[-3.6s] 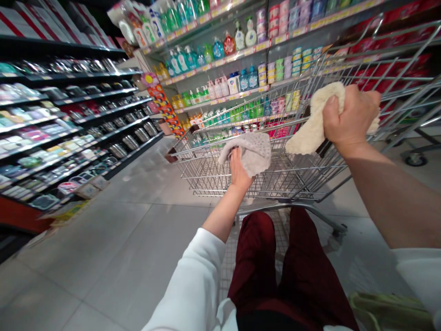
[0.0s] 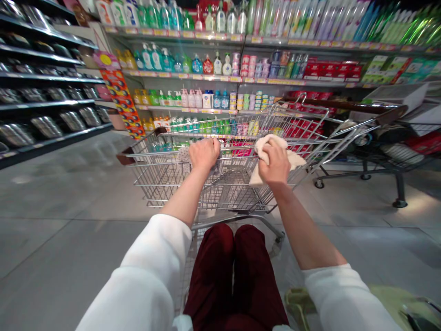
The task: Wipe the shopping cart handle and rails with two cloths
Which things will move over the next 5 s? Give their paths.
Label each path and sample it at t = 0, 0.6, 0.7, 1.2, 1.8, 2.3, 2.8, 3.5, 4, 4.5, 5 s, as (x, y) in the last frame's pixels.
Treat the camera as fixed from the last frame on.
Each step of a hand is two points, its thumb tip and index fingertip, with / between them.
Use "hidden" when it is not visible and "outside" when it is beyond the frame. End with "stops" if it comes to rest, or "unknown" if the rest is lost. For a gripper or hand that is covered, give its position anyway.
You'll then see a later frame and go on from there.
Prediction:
cream cloth: (271, 152) (240, 183) (240, 182) (269, 149) (250, 181) (268, 164) (259, 182) (255, 189) (302, 155) (272, 181) (291, 145)
right hand: (264, 158)/(261, 148) (236, 195)/(230, 184) (237, 196)/(230, 185) (266, 159)/(264, 142) (251, 184)/(248, 175) (260, 177)/(259, 164) (268, 184)/(263, 174) (257, 199)/(252, 188) (308, 161)/(318, 146) (265, 187)/(262, 181) (304, 136)/(302, 134)

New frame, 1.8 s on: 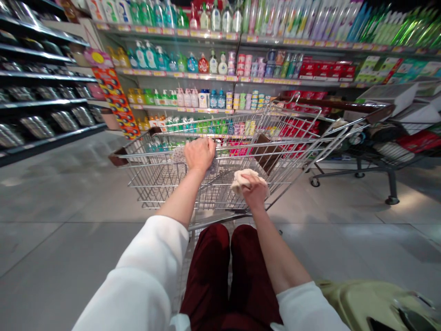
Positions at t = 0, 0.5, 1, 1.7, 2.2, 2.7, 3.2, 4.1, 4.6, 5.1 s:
gray textured cloth: (180, 154) (182, 155) (180, 155) (181, 155) (180, 154) (181, 154) (181, 154) (202, 150) stops
cream cloth: (245, 180) (263, 163) (254, 181) (251, 189) (296, 154) (268, 181) (286, 144) (257, 152) (243, 183) (282, 146)
empty metal shopping cart: (227, 166) (228, 166) (227, 167) (227, 166) (226, 166) (226, 165) (225, 165) (217, 168) stops
left hand: (209, 139)/(208, 147) (209, 139)/(209, 147) (209, 139)/(208, 147) (209, 139)/(209, 147) (209, 139)/(208, 147) (209, 139)/(209, 147) (208, 139)/(208, 147) (236, 138)/(234, 145) stops
right hand: (246, 184)/(243, 175) (256, 177)/(254, 163) (264, 184)/(259, 174) (253, 199)/(248, 188) (302, 160)/(312, 145) (261, 187)/(257, 180) (298, 135)/(296, 133) (269, 150)/(270, 137) (243, 191)/(239, 187) (283, 158)/(285, 141)

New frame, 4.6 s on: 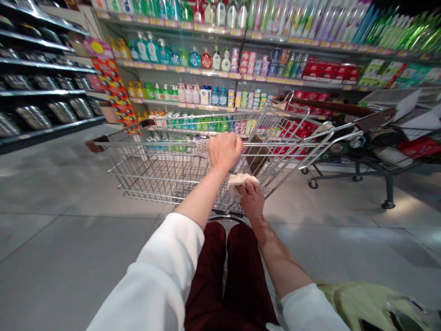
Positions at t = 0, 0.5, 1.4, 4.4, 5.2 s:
cream cloth: (241, 182) (283, 145) (239, 196) (352, 124) (333, 123)
right hand: (241, 190)/(237, 185) (283, 157)/(285, 140) (254, 199)/(246, 188) (347, 131)/(376, 113) (332, 121)/(343, 112)

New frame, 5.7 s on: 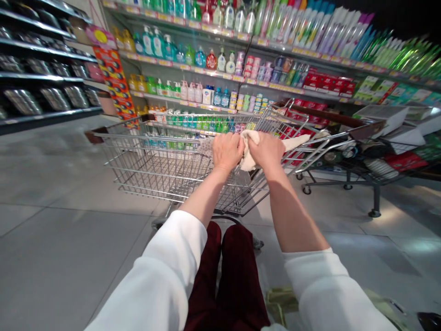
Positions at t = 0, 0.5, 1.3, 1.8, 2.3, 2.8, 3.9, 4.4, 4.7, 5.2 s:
gray textured cloth: (207, 146) (205, 146) (153, 147) (156, 150) (151, 149) (154, 150) (161, 150) (122, 151) (132, 156) (136, 157)
cream cloth: (251, 148) (246, 148) (263, 152) (227, 152) (213, 153) (276, 151) (272, 152) (274, 152) (283, 152) (268, 152)
empty metal shopping cart: (211, 164) (210, 164) (218, 166) (215, 166) (219, 167) (218, 167) (217, 167) (219, 167) (223, 168) (218, 167)
left hand: (241, 138)/(238, 144) (241, 139)/(237, 143) (186, 137)/(186, 145) (191, 137)/(190, 145) (188, 139)/(186, 147) (192, 137)/(190, 146) (198, 141)/(195, 148) (157, 138)/(158, 149) (167, 142)/(168, 152) (173, 143)/(175, 153)
right hand: (249, 136)/(256, 140) (244, 140)/(250, 142) (264, 145)/(268, 145) (224, 143)/(231, 144) (213, 148)/(221, 147) (282, 144)/(285, 146) (277, 145)/(281, 146) (279, 146)/(282, 147) (287, 145)/(290, 148) (273, 144)/(275, 146)

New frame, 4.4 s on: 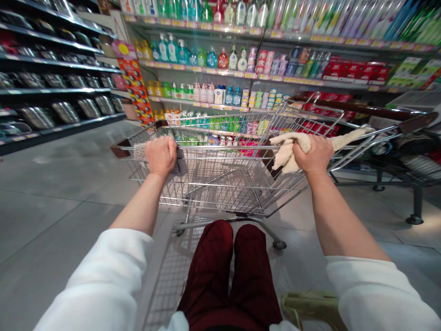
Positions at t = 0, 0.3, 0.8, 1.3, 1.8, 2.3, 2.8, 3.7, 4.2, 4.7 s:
gray textured cloth: (143, 153) (151, 157) (154, 157) (156, 158) (150, 161) (126, 167) stops
cream cloth: (289, 151) (299, 151) (283, 151) (202, 156) (206, 161) (211, 161) (203, 163) (228, 160) (269, 157) (308, 154)
empty metal shopping cart: (231, 166) (235, 168) (230, 166) (238, 167) stops
left hand: (172, 139)/(173, 150) (182, 143)/(182, 152) (187, 143)/(189, 153) (189, 143)/(189, 152) (186, 150)/(185, 156) (166, 154)/(166, 162) stops
right hand: (295, 144)/(299, 145) (304, 143)/(307, 146) (288, 142)/(291, 144) (199, 150)/(207, 148) (206, 153)/(214, 152) (212, 155)/(219, 153) (200, 155)/(208, 154) (237, 162)/(234, 152) unknown

